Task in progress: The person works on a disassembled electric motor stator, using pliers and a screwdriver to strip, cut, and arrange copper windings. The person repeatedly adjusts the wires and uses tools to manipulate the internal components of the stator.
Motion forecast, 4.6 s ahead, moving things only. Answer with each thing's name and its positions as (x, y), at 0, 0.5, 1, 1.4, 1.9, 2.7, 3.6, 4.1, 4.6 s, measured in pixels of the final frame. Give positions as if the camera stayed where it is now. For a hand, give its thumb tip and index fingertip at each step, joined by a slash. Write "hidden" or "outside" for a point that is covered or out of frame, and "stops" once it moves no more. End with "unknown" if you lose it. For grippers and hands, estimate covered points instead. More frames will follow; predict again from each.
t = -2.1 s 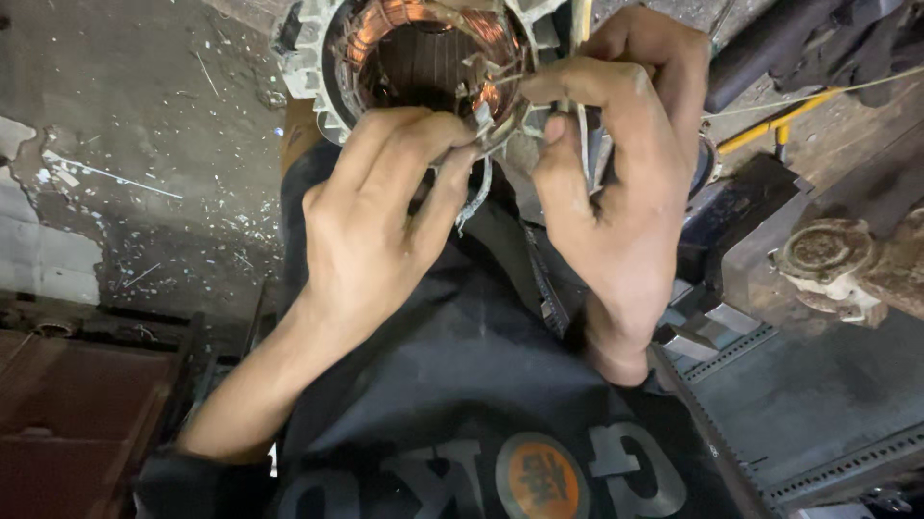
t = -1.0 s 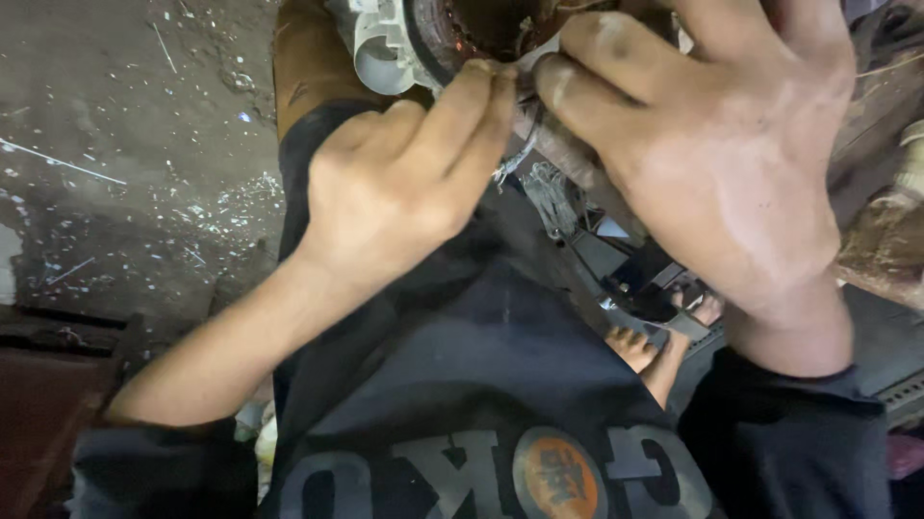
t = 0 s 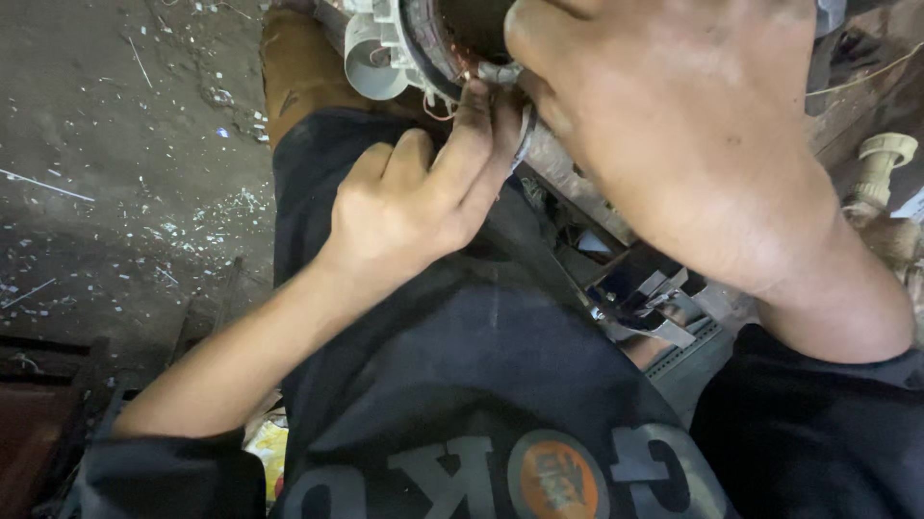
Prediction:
finned motor stator with copper windings: (462, 36) (506, 93) (470, 39) (432, 4) (450, 27) (540, 52) (547, 37) outside (520, 6)
green-handled flat screwdriver: hidden (657, 103) (657, 103) (657, 103) (657, 103) (835, 235) (603, 184) (546, 131) (688, 189)
left hand: (459, 130)/(491, 90) (501, 128)/(495, 100) (456, 128)/(468, 92) (448, 134)/(461, 49) (455, 116)/(475, 76) (484, 106)/(513, 65) (425, 121)/(468, 63) (423, 117)/(462, 58) (479, 86)/(483, 45)
right hand: (573, 75)/(574, 62) (586, 127)/(596, 73) (614, 79)/(653, 52) (532, 107)/(589, 81) (674, 78)/(715, 68) outside (656, 206)/(747, 171) (533, 97)/(633, 66) (793, 213)/(841, 130)

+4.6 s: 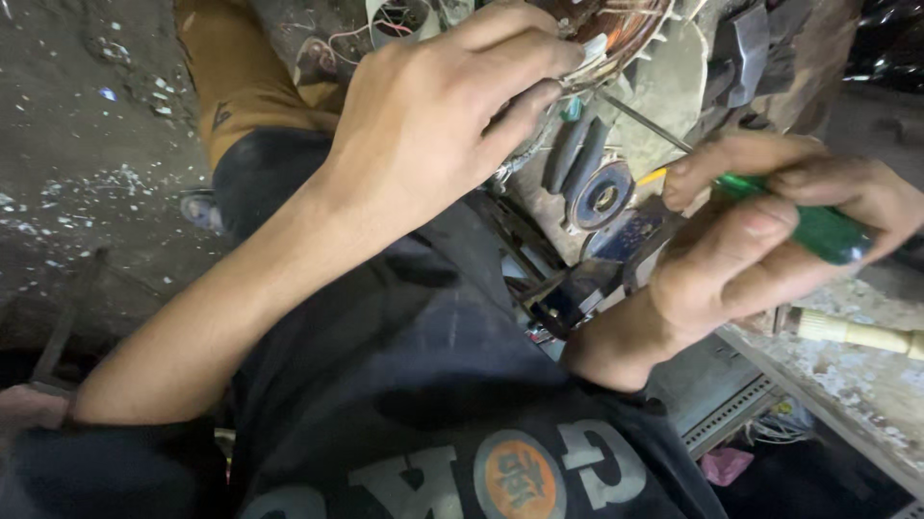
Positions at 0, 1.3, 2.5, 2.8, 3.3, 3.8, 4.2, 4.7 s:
finned motor stator with copper windings: (599, 36) outside outside outside (595, 5) outside outside outside
green-handled flat screwdriver: (729, 180) (799, 41) (632, 133) (671, 63) (813, 126) (751, 52) (723, 5) (809, 82)
left hand: (545, 91)/(563, 58) (537, 104)/(570, 43) (557, 63)/outside (553, 76)/outside (530, 105)/(578, 23) (548, 82)/(583, 12) (556, 87)/(598, 22) (586, 91)/(599, 28)
right hand: (777, 209)/(796, 164) (793, 9)/outside (717, 283)/(650, 244) (893, 95)/(702, 122) outside outside/(860, 139) (923, 97)/(735, 124) outside

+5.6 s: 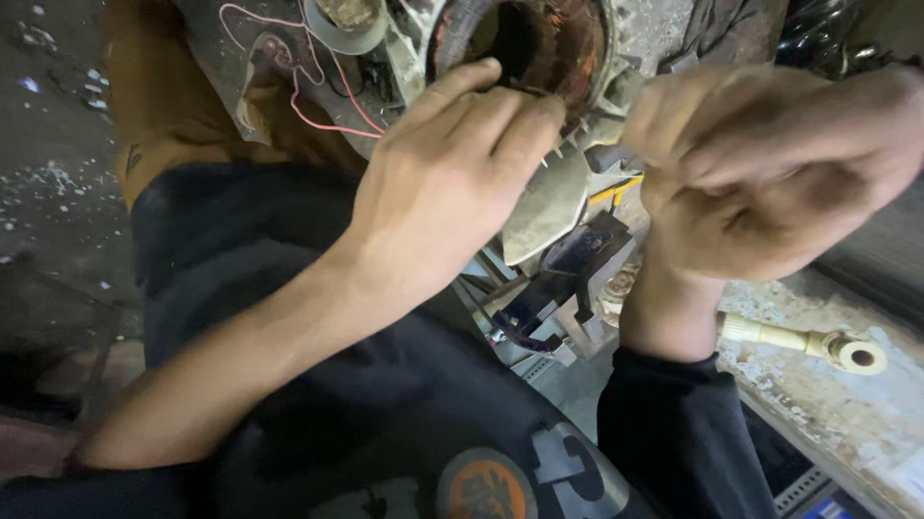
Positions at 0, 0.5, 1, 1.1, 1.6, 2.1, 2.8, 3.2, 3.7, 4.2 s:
finned motor stator with copper windings: (523, 55) (532, 31) (538, 31) (540, 29) (543, 33) (543, 39) (526, 36) (506, 63) stops
green-handled flat screwdriver: (671, 137) (672, 132) (685, 114) (687, 119) (750, 161) (651, 175) (678, 156) (684, 221) (763, 262) (753, 232)
left hand: (524, 144)/(537, 120) (523, 114)/(543, 93) (527, 121)/(531, 102) (523, 117)/(532, 100) (529, 128)/(529, 108) (515, 136)/(519, 118) (522, 122)/(531, 91) (584, 249)/(575, 155) (282, 173)/(236, 153) (32, 28)/outside
right hand: (864, 181)/(716, 166) outside/(785, 140) outside/(842, 78) outside/(850, 78) outside/(881, 213) (909, 263)/(759, 256) outside/(858, 136) (900, 195)/(858, 211) outside/(907, 308) (892, 286)/(876, 236)

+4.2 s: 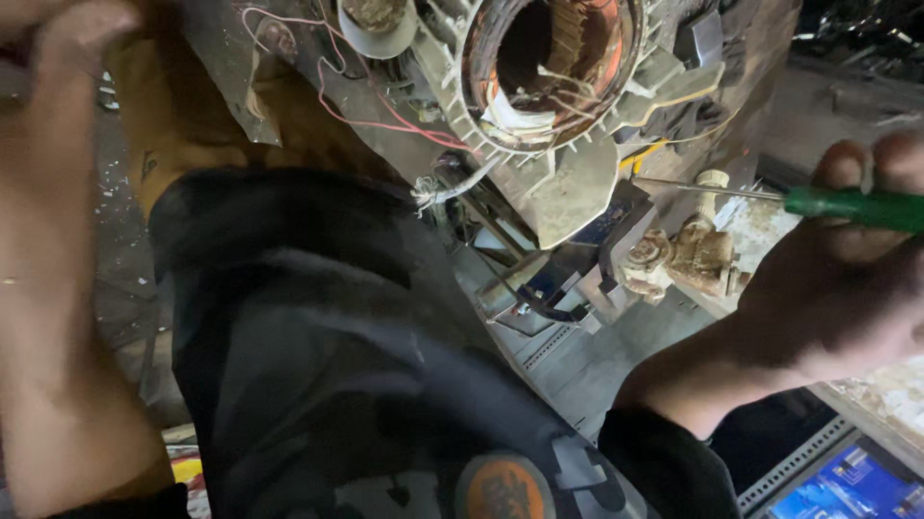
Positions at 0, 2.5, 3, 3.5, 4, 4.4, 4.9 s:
finned motor stator with copper windings: (549, 58) (559, 45) (560, 37) (561, 27) (561, 18) stops
green-handled flat screwdriver: (794, 202) (685, 170) (730, 191) (683, 190) (648, 197) (753, 193) (726, 141)
left hand: (121, 62)/(89, 56) outside unknown
right hand: outside/(918, 201) (713, 206)/(684, 181) (858, 224)/(873, 177) (733, 230)/(745, 196) (700, 233)/(729, 206) (843, 231)/(853, 192) (776, 169)/(813, 143)

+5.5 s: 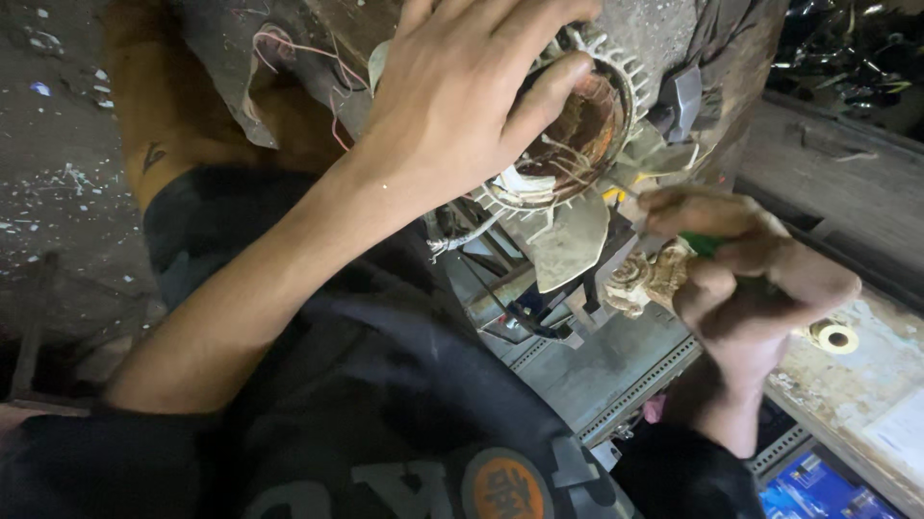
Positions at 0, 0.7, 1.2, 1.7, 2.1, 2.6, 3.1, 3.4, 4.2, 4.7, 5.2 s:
finned motor stator with copper windings: (556, 118) (539, 134) (538, 140) (544, 135) (526, 100) (522, 70) (527, 59) (526, 59) (641, 0) (633, 9) (673, 44)
green-handled flat screwdriver: (690, 238) (679, 261) (687, 150) (699, 139) (718, 255) (554, 197) (532, 293) (534, 227) (458, 194) (438, 216) (609, 208)
left hand: (569, 66)/(576, 11) (545, 91)/(548, 40) (569, 206)/(571, 171) (572, 169)/(612, 135) (542, 116)/(585, 94) (498, 132)/(564, 112) (485, 254)/(436, 193) (456, 197)/(442, 183) outside (588, 81)/(629, 50) (632, 88)/(651, 65)
right hand: (743, 280)/(691, 279) (699, 272)/(716, 254) (677, 143)/(702, 131) (671, 139)/(720, 130) (706, 278)/(721, 289) (570, 222)/(565, 208) (541, 304)/(559, 303) (502, 262)/(564, 223) (435, 216)/(496, 178) (429, 240)/(462, 210) (607, 225)/(615, 219)

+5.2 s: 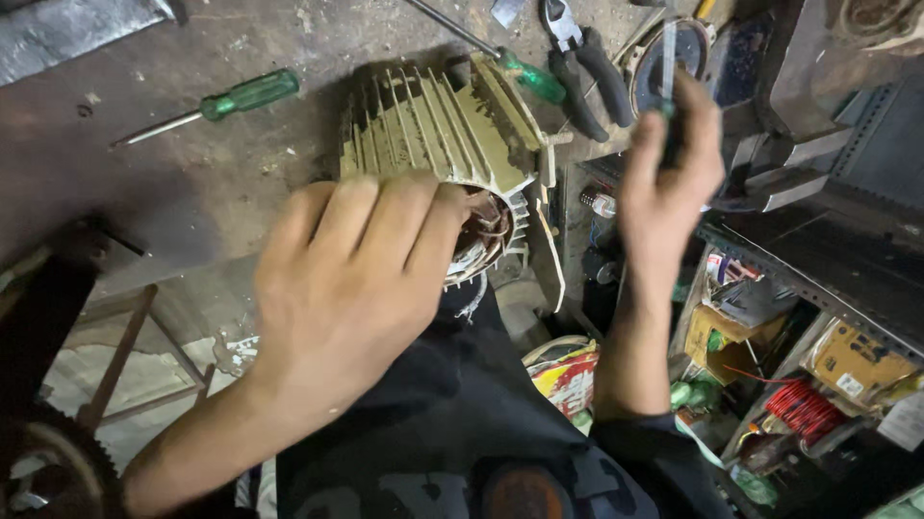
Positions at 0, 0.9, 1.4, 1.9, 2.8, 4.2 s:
finned motor stator with copper windings: (440, 173) (395, 143) (398, 127) (409, 118) (387, 209) (393, 245)
green-handled flat screwdriver: (667, 101) (528, 223) (495, 242) (500, 236) (466, 273) (609, 329)
left hand: (452, 216)/(447, 190) (439, 221)/(411, 180) (424, 210)/(395, 173) (433, 203)/(414, 166) (392, 247)/(410, 214) (407, 251)/(413, 225)
right hand: (672, 128)/(689, 100) (491, 218)/(504, 191) (474, 232)/(475, 196) (472, 220)/(477, 183) (466, 273)/(447, 221) (596, 316)/(617, 279)

